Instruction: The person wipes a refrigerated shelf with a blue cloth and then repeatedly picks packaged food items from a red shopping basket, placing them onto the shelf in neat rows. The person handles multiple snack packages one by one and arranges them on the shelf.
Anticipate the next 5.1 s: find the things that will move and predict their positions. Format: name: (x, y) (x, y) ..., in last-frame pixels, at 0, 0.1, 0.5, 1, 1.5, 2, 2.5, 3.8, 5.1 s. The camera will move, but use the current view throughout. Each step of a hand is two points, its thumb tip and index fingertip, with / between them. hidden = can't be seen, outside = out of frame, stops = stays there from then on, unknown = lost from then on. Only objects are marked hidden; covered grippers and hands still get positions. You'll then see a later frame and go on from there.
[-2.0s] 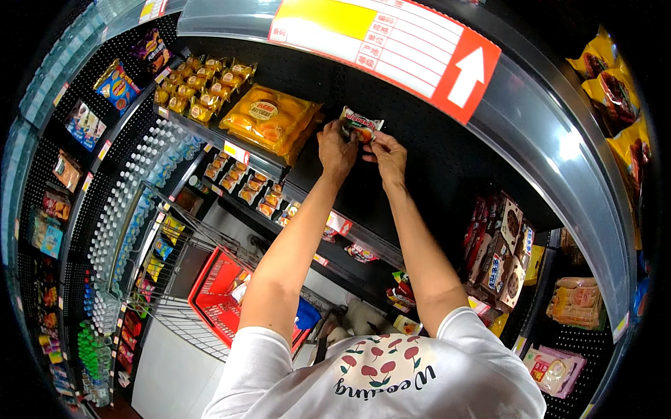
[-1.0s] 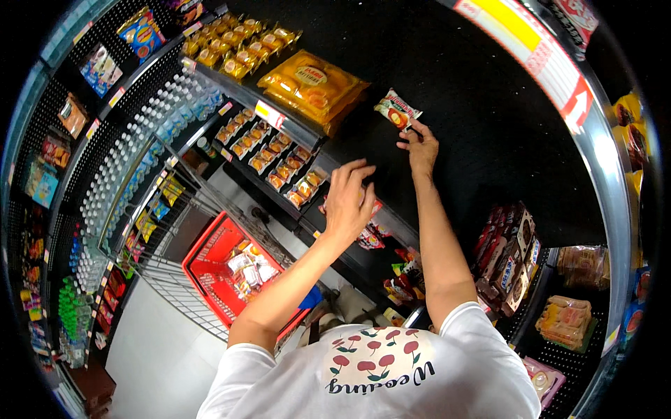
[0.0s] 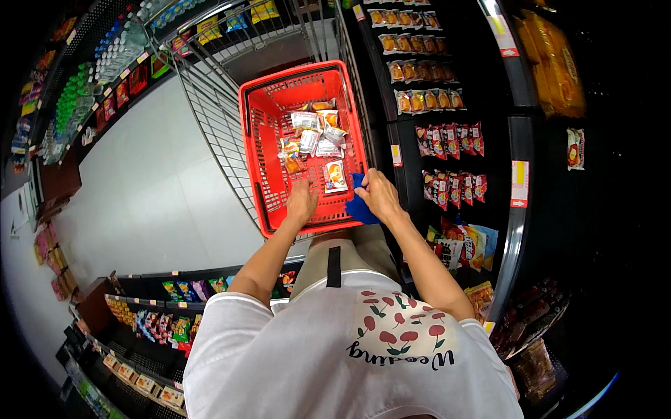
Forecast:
white and yellow wrapped cake packet: (305, 120) (305, 120) (305, 120) (305, 120) (306, 120) (321, 141) (365, 150) (554, 177) (566, 147)
left hand: (315, 193)/(311, 182) (310, 190)/(304, 179) (299, 170)/(292, 156) (312, 146)/(295, 136) (308, 124)/(299, 126) (321, 161)/(315, 147) (347, 186)/(354, 169) (548, 158)/(544, 144) (550, 164)/(558, 151)
right hand: (359, 189)/(368, 183) (359, 187)/(368, 180) (364, 191)/(369, 183) (366, 192)/(370, 186) (365, 192)/(369, 187) (359, 187)/(365, 184) (368, 168)/(370, 147) (541, 185)/(544, 188) (549, 165)/(553, 161)

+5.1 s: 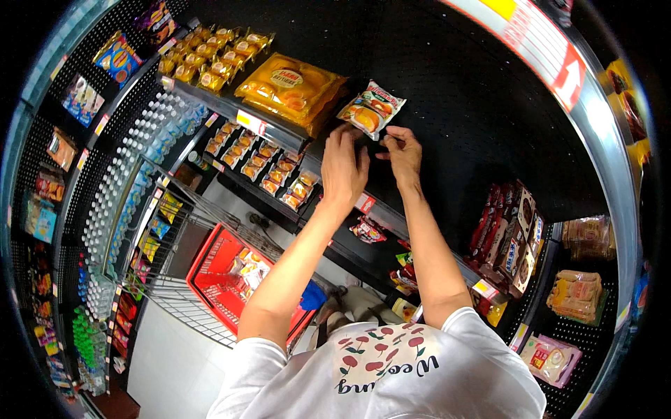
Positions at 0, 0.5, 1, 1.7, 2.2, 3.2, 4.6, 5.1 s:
white and yellow wrapped cake packet: (264, 266) (264, 266) (264, 266) (261, 275) (269, 292) (300, 255) (354, 137) (351, 136)
left hand: (363, 148)/(357, 133) (287, 285)/(284, 279) (279, 282)/(268, 275) (273, 275)/(268, 279) (272, 301)/(268, 302) (295, 273)/(287, 266) (344, 144)/(331, 127) (300, 272)/(297, 267)
right hand: (386, 136)/(386, 129) (315, 264)/(310, 257) (317, 306)/(313, 299) (313, 304)/(312, 300) (311, 303)/(308, 298) (315, 255)/(318, 244) (366, 144)/(378, 143) (371, 187)/(374, 181)

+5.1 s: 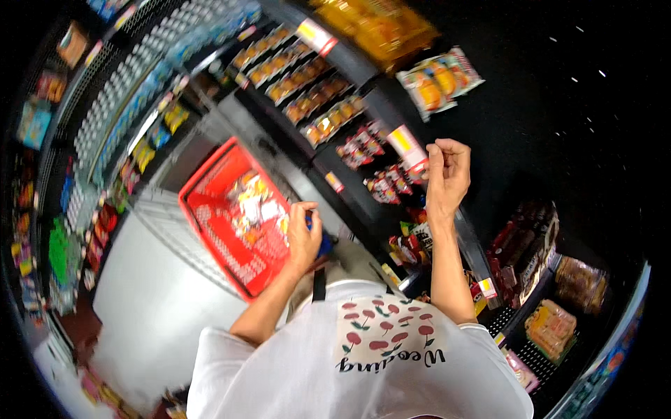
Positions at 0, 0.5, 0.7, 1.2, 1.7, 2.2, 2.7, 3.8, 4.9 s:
white and yellow wrapped cake packet: (268, 211) (268, 211) (268, 211) (268, 211) (272, 208) (263, 222) (312, 217) (417, 116) (416, 107)
left hand: (315, 214)/(314, 207) (285, 249)/(275, 248) (296, 239)/(289, 242) (286, 229)/(274, 224) (281, 227)/(276, 214) (285, 233)/(263, 219) (320, 248)/(289, 216) (389, 105)/(383, 90) (394, 99)/(393, 85)
right hand: (433, 149)/(436, 144) (319, 258)/(314, 249) (319, 257)/(315, 249) (319, 262)/(317, 257) (317, 262)/(314, 256) (304, 228)/(300, 224) (327, 196)/(324, 185) (418, 122)/(422, 126) (417, 115)/(429, 120)

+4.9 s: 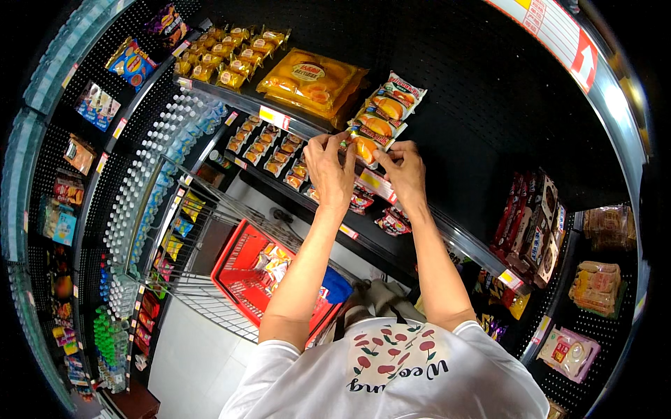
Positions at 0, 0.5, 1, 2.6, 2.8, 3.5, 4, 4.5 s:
white and pink wrapped cake packet: (317, 283) (317, 283) (317, 283) (317, 283) (320, 282) (303, 293) (319, 285) (402, 218)
left hand: (350, 146)/(345, 135) (349, 147)/(342, 136) (350, 145)/(344, 135) (330, 291)/(320, 296) (334, 284)/(331, 293) (310, 298)/(310, 298) (317, 291)/(317, 283) (369, 234)/(356, 215)
right hand: (376, 151)/(391, 150) (370, 164)/(386, 137) (370, 159)/(382, 135) (343, 304)/(333, 294) (339, 307)/(331, 299) (337, 299)/(330, 290) (333, 273)/(335, 267) (415, 213)/(416, 219)

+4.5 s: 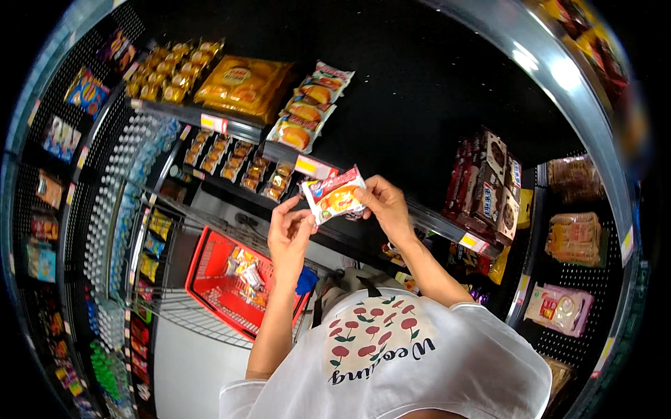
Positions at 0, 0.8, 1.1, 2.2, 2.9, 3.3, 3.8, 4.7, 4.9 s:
white and pink wrapped cake packet: (337, 196) (379, 107) (380, 102) stops
white and yellow wrapped cake packet: (252, 277) (252, 277) (252, 277) (252, 277) (251, 274) (265, 270) (274, 286) (283, 228) (294, 216)
left hand: (312, 217)/(299, 201) (360, 109)/(359, 104) (362, 104)/(360, 97) (276, 275)/(269, 271) (264, 278)/(253, 281) (279, 271)/(268, 273) (278, 283)/(278, 281) (268, 248)/(261, 236) (284, 230)/(276, 217)
right hand: (355, 191)/(359, 197) (394, 122)/(399, 119) (389, 115)/(391, 111) (300, 265)/(289, 250) (301, 277)/(296, 252) (302, 277)/(298, 253) (288, 273)/(281, 250) (292, 232)/(285, 218) (304, 229)/(305, 210)

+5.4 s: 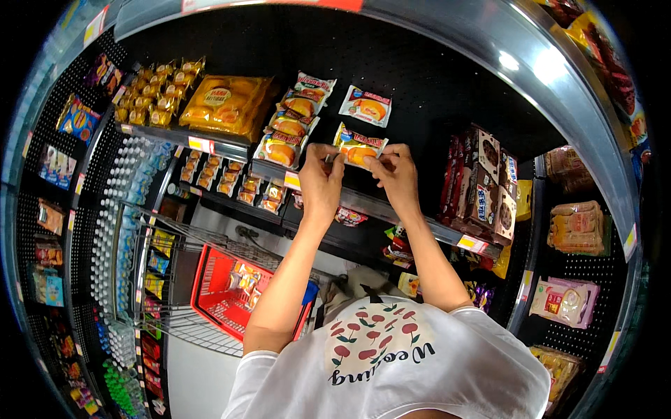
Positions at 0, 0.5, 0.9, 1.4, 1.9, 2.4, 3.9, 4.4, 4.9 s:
white and yellow wrapped cake packet: (359, 148) (358, 126) stops
orange and yellow wrapped cake packet: (263, 310) (263, 310) (263, 310) (263, 310) (263, 310) (264, 307) (305, 230) (355, 157) (349, 147)
left hand: (339, 156)/(331, 154) (344, 131)/(337, 126) (345, 142)/(337, 130) (282, 271)/(277, 269) (280, 309)/(267, 310) (279, 305)/(272, 304) (295, 249)/(284, 235) (330, 166)/(327, 160) (331, 157)/(326, 150)
right hand: (366, 158)/(382, 153) (371, 132)/(379, 128) (381, 136)/(389, 128) (303, 264)/(298, 249) (303, 285)/(297, 262) (303, 286)/(296, 264) (337, 226)/(342, 230) (369, 169)/(373, 167) (365, 160)/(368, 157)

